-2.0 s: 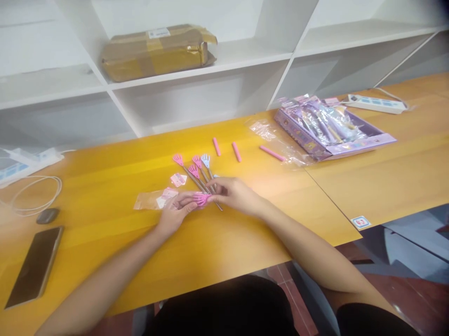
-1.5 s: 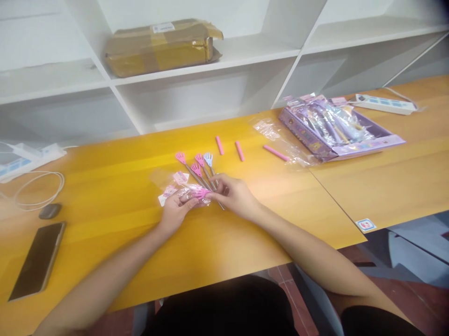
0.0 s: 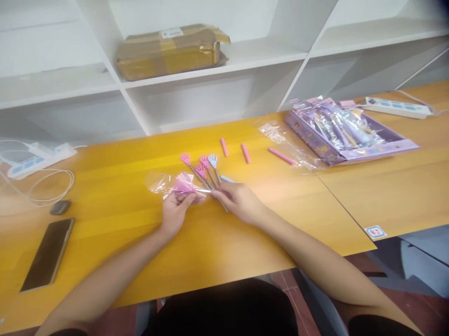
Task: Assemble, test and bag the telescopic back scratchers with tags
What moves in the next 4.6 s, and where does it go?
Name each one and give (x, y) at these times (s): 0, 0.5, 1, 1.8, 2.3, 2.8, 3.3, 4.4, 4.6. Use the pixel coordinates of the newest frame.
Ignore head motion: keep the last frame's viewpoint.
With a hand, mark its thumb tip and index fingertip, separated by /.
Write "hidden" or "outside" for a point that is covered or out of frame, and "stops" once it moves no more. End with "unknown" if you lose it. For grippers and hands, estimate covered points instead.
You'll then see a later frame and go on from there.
pink back scratcher with handle: (203, 190) (186, 187) (182, 185) (181, 181) (190, 181) (189, 184) (195, 189) (203, 217) (204, 223)
clear plastic bag: (174, 186) (152, 181) (175, 179) (174, 178) (185, 176) (180, 174) (189, 181) (201, 212) (202, 219)
left hand: (195, 194)/(196, 194) (190, 192)/(186, 190) (207, 214)/(207, 203) (197, 201)/(203, 204) (200, 205)/(205, 215) (210, 215)/(208, 219) (208, 214)/(208, 227) unknown
right hand: (213, 193)/(221, 201) (216, 198)/(214, 195) (209, 210)/(208, 207) (210, 223)/(205, 220) (206, 212)/(205, 210) (207, 212)/(206, 201) (207, 212)/(214, 221) (215, 249)/(216, 252) (219, 258)/(220, 262)

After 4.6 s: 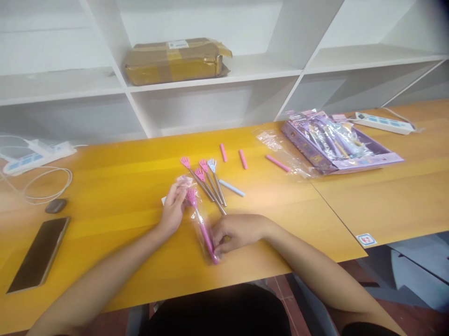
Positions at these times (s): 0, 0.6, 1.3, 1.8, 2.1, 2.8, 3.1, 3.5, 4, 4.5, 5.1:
pink back scratcher with handle: (202, 225) (204, 252) (205, 252) (205, 257) (205, 259) (202, 259) (203, 261) (205, 265) stops
clear plastic bag: (200, 221) (204, 247) (205, 247) (205, 252) (205, 255) (202, 254) (203, 255) (205, 258) stops
pink paper tag: (185, 181) (185, 181) (185, 181) (185, 181) (185, 181) (194, 171) (212, 191) (210, 193) (203, 192) (202, 195) (203, 199)
left hand: (184, 189)/(187, 182) (195, 196)/(194, 196) (196, 200)/(201, 196) (200, 200)/(201, 201) (199, 200)/(199, 203) (195, 197)/(196, 199) (193, 195)/(193, 200) (191, 194)/(190, 194) (195, 195)/(199, 198) (191, 194)/(201, 194) (192, 193)/(204, 193)
right hand: (216, 260)/(217, 265) (205, 230)/(214, 236) (202, 222)/(209, 226) (214, 183)/(221, 191) (184, 183)/(188, 176) (196, 171)/(191, 160) (212, 188)/(216, 188) (213, 192)/(217, 188) (208, 194)/(214, 195) (209, 196)/(207, 195) (212, 198)/(206, 198)

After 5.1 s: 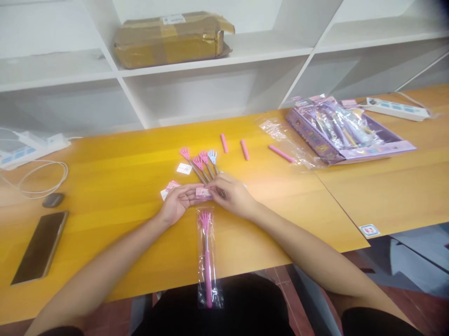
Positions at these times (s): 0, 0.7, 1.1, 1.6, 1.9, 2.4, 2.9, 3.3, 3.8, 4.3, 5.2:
pink back scratcher with handle: (207, 258) (208, 260) (209, 260) (211, 257) (214, 247) (212, 246) (211, 247) (208, 245) (209, 246) stops
clear plastic bag: (207, 250) (208, 252) (209, 251) (211, 248) (214, 240) (213, 240) (211, 242) (209, 239) (209, 240) stops
pink paper tag: (203, 192) (201, 201) (203, 201) (207, 199) (210, 194) (206, 191) (206, 195) stops
left hand: (191, 186)/(203, 186) (199, 191)/(203, 186) (198, 191)/(200, 181) (210, 207)/(202, 176) (210, 209)/(212, 193) (207, 202)/(211, 197) (207, 202)/(212, 198) (207, 201)/(211, 198) (207, 202)/(212, 195) (204, 199)/(209, 197) (200, 197)/(199, 208)
right hand: (211, 191)/(206, 190) (208, 201)/(201, 198) (208, 193)/(202, 183) (214, 184)/(211, 186) (220, 180)/(211, 175) (215, 189)/(208, 190) (211, 199)/(207, 194) (213, 198)/(206, 193) (206, 196)/(206, 194) (205, 198)/(208, 183) (207, 197)/(201, 193)

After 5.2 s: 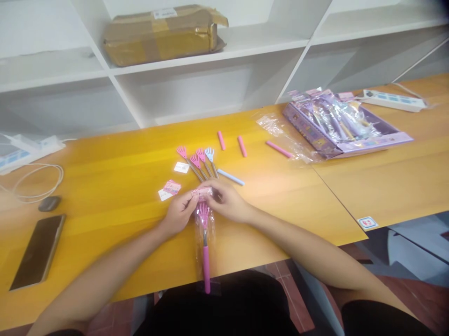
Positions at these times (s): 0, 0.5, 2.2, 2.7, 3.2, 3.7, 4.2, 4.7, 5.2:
pink back scratcher with handle: (206, 248) (207, 246) (295, 140) (309, 120) (334, 117) stops
clear plastic bag: (206, 243) (207, 241) (293, 135) (308, 118) (333, 114) stops
blue claw on telescopic metal rod: (214, 168) (214, 168) (214, 168) (214, 168) (214, 168) (214, 168) (219, 166) (218, 169) (207, 174)
light blue handle grip: (231, 176) (231, 176) (231, 176) (231, 176) (231, 176) (221, 177) (227, 174) (229, 174) (215, 178)
left hand: (198, 196)/(198, 207) (197, 195)/(201, 201) (188, 186)/(195, 186) (195, 193)/(202, 192) (198, 197)/(204, 201) (203, 202)/(206, 209) (203, 205)/(208, 212) (204, 208)/(209, 215) (212, 220)/(213, 214)
right hand: (205, 196)/(198, 192) (209, 198)/(200, 191) (289, 148)/(295, 152) (298, 124)/(291, 124) (249, 154)/(244, 156) (218, 180)/(222, 174) (231, 176)/(228, 169) (231, 176)/(233, 177) (209, 173)/(213, 186)

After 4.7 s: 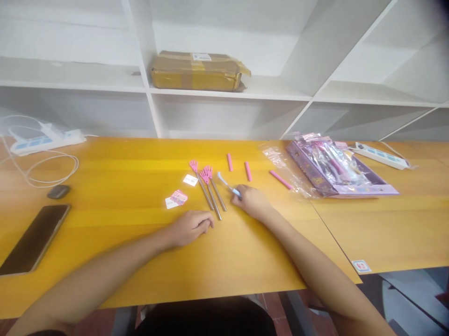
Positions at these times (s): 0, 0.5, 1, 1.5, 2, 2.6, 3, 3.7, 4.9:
blue claw on telescopic metal rod: (229, 187) (232, 188) (234, 200) (261, 183) (265, 184) (268, 182) (262, 184) (252, 194) (231, 197)
light blue handle grip: (237, 193) (236, 193) (223, 219) (220, 212) (222, 212) (222, 211) (219, 212) (219, 213) (195, 202)
left hand: (209, 221)/(212, 229) (216, 234)/(216, 229) (218, 227)/(215, 229) (214, 219)/(213, 227) (215, 218)/(214, 227) (214, 217)/(214, 227) (211, 218)/(213, 227) (212, 214)/(214, 223) (180, 195)/(181, 197)
right hand: (236, 195)/(238, 197) (224, 188)/(223, 201) (226, 197)/(217, 203) (261, 173)/(247, 184) (257, 175)/(246, 187) (254, 179)/(242, 191) (245, 186)/(232, 201) unknown

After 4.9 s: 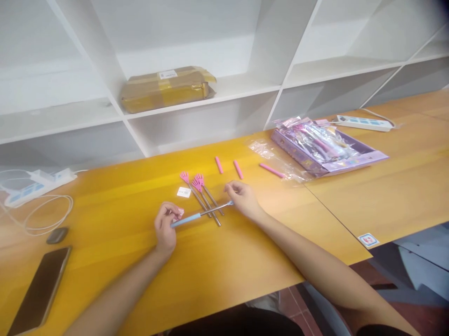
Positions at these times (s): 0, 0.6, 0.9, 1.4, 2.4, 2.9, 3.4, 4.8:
blue claw on telescopic metal rod: (219, 207) (216, 211) (216, 216) (216, 223) (216, 212) (192, 173) (187, 172) (176, 182)
light blue handle grip: (186, 220) (182, 219) (186, 221) (189, 225) (190, 217) (142, 186) (157, 185) (135, 192)
left hand: (174, 213)/(177, 216) (167, 215)/(176, 214) (169, 219)/(178, 216) (175, 230)/(182, 223) unknown
right hand: (224, 184)/(227, 193) (222, 193)/(225, 200) (221, 199)/(222, 206) (219, 208)/(218, 213) (224, 189)/(222, 193) (221, 168)/(212, 157) (211, 171)/(202, 168) (191, 180)/(185, 183)

